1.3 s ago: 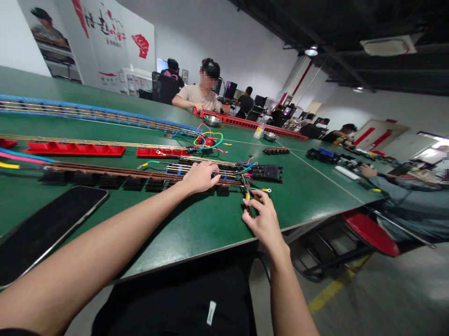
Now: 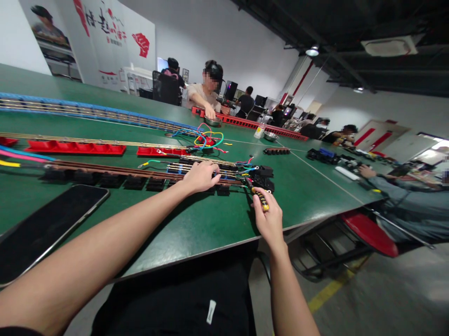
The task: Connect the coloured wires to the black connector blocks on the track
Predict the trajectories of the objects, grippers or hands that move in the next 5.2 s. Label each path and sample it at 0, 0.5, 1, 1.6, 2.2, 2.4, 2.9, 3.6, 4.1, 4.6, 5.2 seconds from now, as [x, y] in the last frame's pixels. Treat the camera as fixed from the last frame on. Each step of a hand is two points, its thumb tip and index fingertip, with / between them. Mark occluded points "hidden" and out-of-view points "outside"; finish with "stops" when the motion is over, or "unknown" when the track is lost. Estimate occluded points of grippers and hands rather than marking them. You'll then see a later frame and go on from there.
yellow-handled pliers: [257, 194] [258, 195] [259, 194] [258, 194] [261, 194] [271, 192] [264, 184] [264, 178] [264, 171] stops
right hand: [256, 197]/[253, 190] [269, 190]/[264, 189] [271, 190]/[266, 189] [263, 192]/[260, 188] [269, 193]/[264, 188] [281, 193]/[276, 187] [271, 178]/[267, 177] [275, 172]/[269, 172] [274, 161]/[268, 162] [276, 164]/[270, 166] [267, 167]/[270, 161]

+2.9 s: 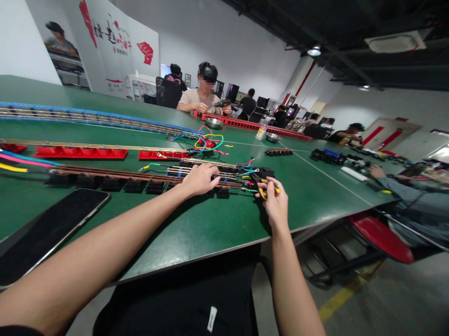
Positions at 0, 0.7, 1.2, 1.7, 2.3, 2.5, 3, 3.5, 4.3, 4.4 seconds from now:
yellow-handled pliers: [264, 186] [264, 180] [264, 172] stops
left hand: [219, 178]/[217, 177] [219, 178]/[217, 177] [219, 178]/[218, 176] [219, 177]/[217, 176] [218, 177]/[217, 176] [218, 177]/[217, 176] [219, 177]/[218, 176] [219, 177]/[218, 176] [222, 173]/[217, 165] [224, 170]/[216, 162]
right hand: [270, 180]/[267, 178] [274, 174]/[269, 173] [273, 162]/[268, 163] [275, 165]/[270, 167] [267, 168]/[269, 163] [264, 169]/[267, 161] [268, 167]/[267, 161] [278, 163]/[266, 162] [268, 170]/[261, 171] [267, 171]/[260, 170]

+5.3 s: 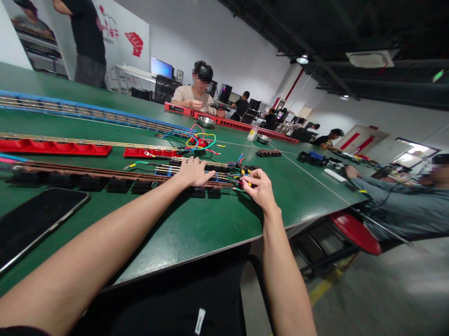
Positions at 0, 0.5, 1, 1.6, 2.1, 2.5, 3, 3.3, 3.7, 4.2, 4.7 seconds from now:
yellow-handled pliers: [245, 173] [249, 175] [251, 175] [253, 174] [253, 174] [254, 173] [265, 200] [264, 203] [261, 204] stops
left hand: [216, 172]/[205, 164] [214, 172]/[205, 163] [214, 172]/[205, 164] [214, 172]/[205, 165] [214, 172]/[205, 165] [214, 172]/[205, 165] [214, 171]/[205, 167] [213, 171]/[208, 170] [212, 171]/[209, 172] [212, 172]/[207, 175] [212, 172]/[206, 175]
right hand: [244, 181]/[239, 180] [247, 176]/[245, 170] unknown

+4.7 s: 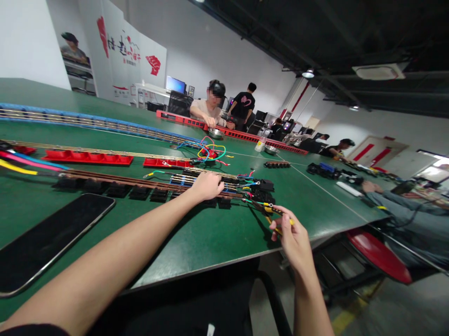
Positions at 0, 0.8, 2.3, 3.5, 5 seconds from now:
yellow-handled pliers: [270, 214] [265, 214] [265, 221] [263, 220] [257, 221]
right hand: [283, 213]/[273, 208] [272, 222]/[266, 211] [263, 232]/[266, 215] [267, 219]/[264, 210] [265, 221]/[257, 227]

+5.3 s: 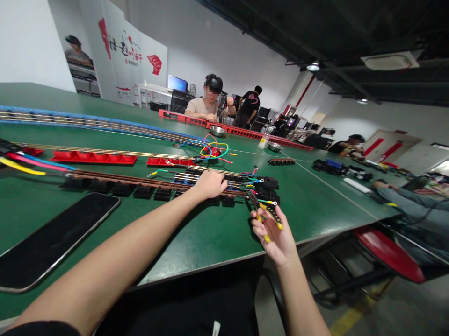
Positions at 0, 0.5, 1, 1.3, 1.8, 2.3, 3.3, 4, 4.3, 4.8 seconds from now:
yellow-handled pliers: [261, 211] [264, 206] [258, 213] [252, 205] [250, 205] [253, 206] [263, 209] [258, 203] stops
right hand: [272, 204]/[263, 212] [280, 200]/[268, 204] [257, 206]/[259, 208] [241, 215]/[251, 214] [239, 218]/[247, 221] [246, 213]/[251, 222] [261, 211]/[256, 212] [256, 211]/[252, 207] stops

